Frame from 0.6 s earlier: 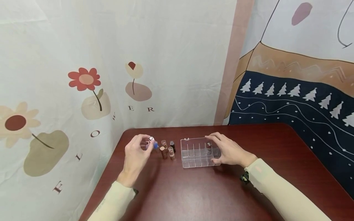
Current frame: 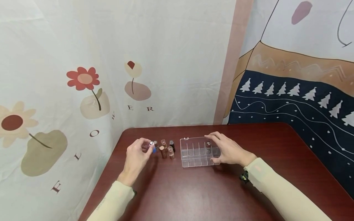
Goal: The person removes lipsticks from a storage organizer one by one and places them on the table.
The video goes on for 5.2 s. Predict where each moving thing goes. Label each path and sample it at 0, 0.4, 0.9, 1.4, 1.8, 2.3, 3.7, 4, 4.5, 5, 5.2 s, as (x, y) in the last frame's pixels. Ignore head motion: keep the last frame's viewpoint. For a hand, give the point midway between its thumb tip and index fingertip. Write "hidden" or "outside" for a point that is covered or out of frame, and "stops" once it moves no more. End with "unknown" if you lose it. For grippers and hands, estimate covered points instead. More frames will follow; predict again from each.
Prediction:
left hand: (146, 145) (148, 148) (149, 149) (149, 150) (149, 149) (149, 147) (181, 143) (188, 144) (197, 145) (202, 144) (203, 144)

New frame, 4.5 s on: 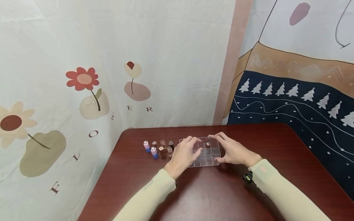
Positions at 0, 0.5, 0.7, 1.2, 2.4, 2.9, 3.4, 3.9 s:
brown lipstick with clear cap: (208, 148) (208, 148) (208, 148) (208, 148) (207, 146) (204, 139) (190, 135) (155, 137)
left hand: (196, 146) (201, 144) (202, 144) (204, 144) (203, 144) (201, 139) (187, 136) (150, 139)

